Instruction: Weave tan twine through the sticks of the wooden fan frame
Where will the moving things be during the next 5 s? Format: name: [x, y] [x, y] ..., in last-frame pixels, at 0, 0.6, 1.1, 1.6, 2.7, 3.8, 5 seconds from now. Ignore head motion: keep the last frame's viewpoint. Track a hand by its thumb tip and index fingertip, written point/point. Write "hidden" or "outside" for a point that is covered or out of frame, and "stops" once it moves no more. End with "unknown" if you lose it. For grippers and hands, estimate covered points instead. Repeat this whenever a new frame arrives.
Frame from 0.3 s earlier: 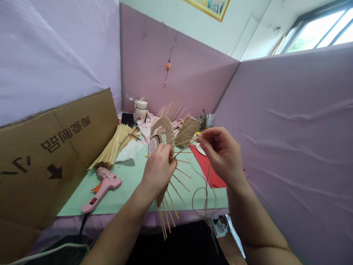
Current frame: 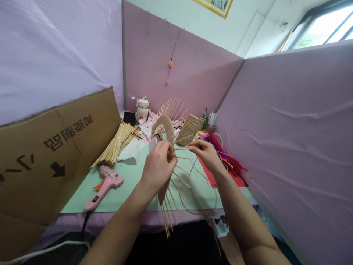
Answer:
strand of tan twine: [189, 147] [176, 141] [174, 141] [179, 139] [180, 136] [192, 122] [176, 137]
left hand: [172, 157]/[173, 155] [173, 153]/[170, 140] [171, 150]/[173, 140] [174, 149]/[179, 138] [174, 149]/[173, 140] [177, 150]/[178, 141] [170, 144]/[175, 138]
right hand: [188, 147]/[189, 147] [177, 139]/[178, 145] [172, 140]/[174, 144] [180, 135]/[180, 141] [179, 134]/[181, 138] [191, 121]/[195, 125] [174, 135]/[178, 139]

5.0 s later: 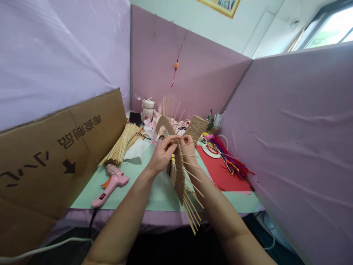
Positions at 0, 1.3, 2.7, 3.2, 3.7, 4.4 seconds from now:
strand of tan twine: [181, 138] [187, 118] [179, 136] [179, 134] [180, 134] [186, 120]
left hand: [176, 145]/[181, 139] [179, 143]/[181, 141] [175, 140]/[174, 130] [173, 136]/[178, 130] [173, 137]/[178, 131] [174, 137]/[176, 132]
right hand: [179, 136]/[183, 140] [189, 118]/[188, 122] unknown

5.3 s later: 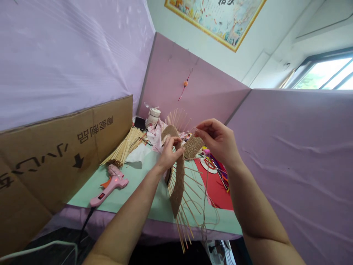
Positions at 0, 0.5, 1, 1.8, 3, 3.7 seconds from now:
strand of tan twine: [195, 132] [190, 142] [192, 132] [195, 126] [184, 141] [197, 110]
right hand: [196, 131]/[198, 131] [191, 140]/[192, 143] [189, 131]/[191, 134] [196, 127]/[194, 127] [173, 139]/[176, 142] [196, 110]/[198, 107]

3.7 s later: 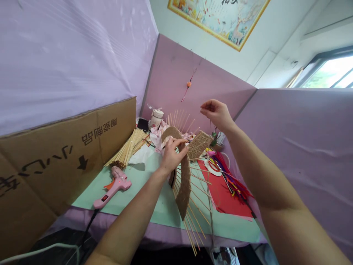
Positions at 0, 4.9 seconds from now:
strand of tan twine: [201, 111] [201, 201]
left hand: [187, 147]/[187, 142] [179, 135]/[179, 136]
right hand: [200, 111]/[202, 108] [213, 155]/[221, 147]

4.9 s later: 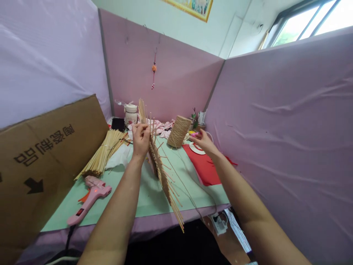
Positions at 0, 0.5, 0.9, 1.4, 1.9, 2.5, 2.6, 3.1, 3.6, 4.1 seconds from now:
wooden fan frame with woven twine: [156, 158] [153, 159] [153, 158] [152, 158] [154, 158] [156, 157] [158, 157] [165, 158] [168, 161] [166, 161]
spool of tan twine: [179, 132] [181, 130] [179, 134] [171, 131] [174, 131] [168, 126] stops
strand of tan twine: [185, 184] [185, 184] [185, 184] [185, 184] [185, 184] [153, 129] [152, 126] [154, 126] [160, 127] [160, 122]
left hand: [148, 128]/[149, 128] [144, 128]/[146, 130] [145, 128]/[146, 130] [145, 128]/[146, 130] [146, 129]/[148, 130] [149, 130]/[151, 130] [151, 130]/[153, 129] [154, 132]/[149, 123] [159, 135]/[161, 129] [158, 136]/[161, 130]
right hand: [190, 138]/[198, 128] [176, 129]/[183, 125] [179, 139]/[182, 131] [170, 137]/[175, 126] [174, 140]/[178, 131] [150, 128]/[153, 129] [151, 125]/[155, 128] [156, 122]/[159, 125] [161, 126]/[164, 129] [161, 123]/[163, 125]

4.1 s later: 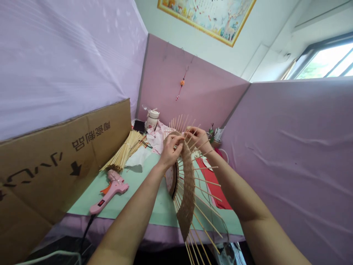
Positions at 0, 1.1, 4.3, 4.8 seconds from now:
strand of tan twine: [186, 132] [188, 114] [182, 135] [180, 135]
left hand: [181, 144]/[185, 139] [182, 145]/[186, 140] [179, 135]/[180, 136] [177, 139]/[176, 132]
right hand: [185, 133]/[186, 135] [189, 112]/[187, 115] unknown

